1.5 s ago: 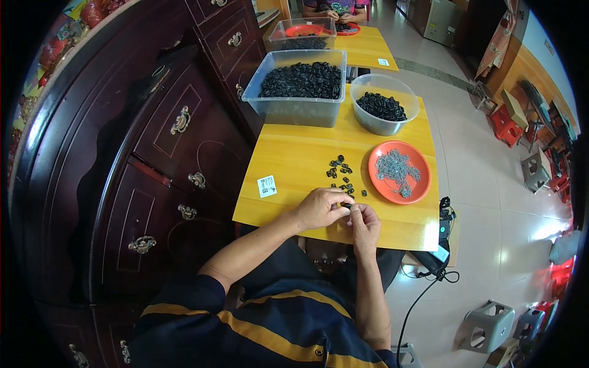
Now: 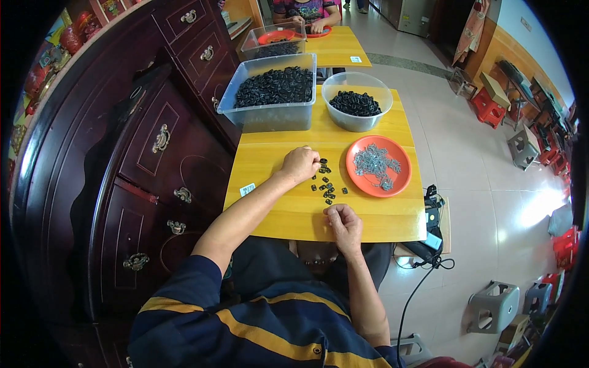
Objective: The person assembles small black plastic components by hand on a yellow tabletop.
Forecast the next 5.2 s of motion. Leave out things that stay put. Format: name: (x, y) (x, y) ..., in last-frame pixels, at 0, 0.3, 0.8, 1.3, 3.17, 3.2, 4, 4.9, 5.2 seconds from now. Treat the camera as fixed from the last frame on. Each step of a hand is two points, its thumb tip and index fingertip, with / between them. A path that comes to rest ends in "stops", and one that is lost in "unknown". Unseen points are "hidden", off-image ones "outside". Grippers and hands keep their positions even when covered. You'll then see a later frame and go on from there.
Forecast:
small black plastic piece: (327, 212) (327, 211) hidden hidden (350, 208) (350, 208) (350, 207) stops
left hand: (318, 164)/(315, 163) (320, 167)/(318, 166) (355, 203)/(357, 202) (369, 182)/(369, 179) (344, 205)/(348, 196) (344, 205)/(348, 196) (347, 205)/(352, 195) (322, 159)/(321, 154) (323, 183)/(326, 180)
right hand: (331, 211)/(329, 212) (332, 211)/(330, 210) (364, 203)/(360, 202) (360, 206)/(358, 202) (351, 210)/(352, 204) (351, 209)/(352, 204) (350, 210)/(350, 205) (352, 211)/(354, 205) (354, 208)/(356, 203)

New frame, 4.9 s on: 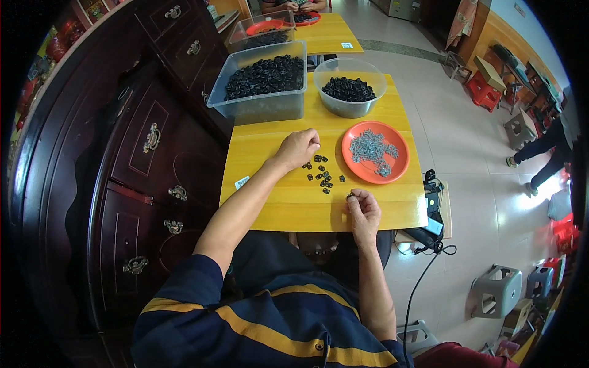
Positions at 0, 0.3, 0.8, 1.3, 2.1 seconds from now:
small black plastic piece: (351, 195) (352, 193) (335, 197) stops
small black plastic cap: hidden (322, 171) (326, 191) (310, 189) (318, 192)
left hand: (317, 147)/(316, 143) (319, 172)/(322, 168) (323, 197)/(329, 187) (312, 193)/(314, 186) (319, 195)/(320, 188)
right hand: (351, 199)/(352, 193) (352, 196)/(354, 191) (338, 198)/(338, 193) stops

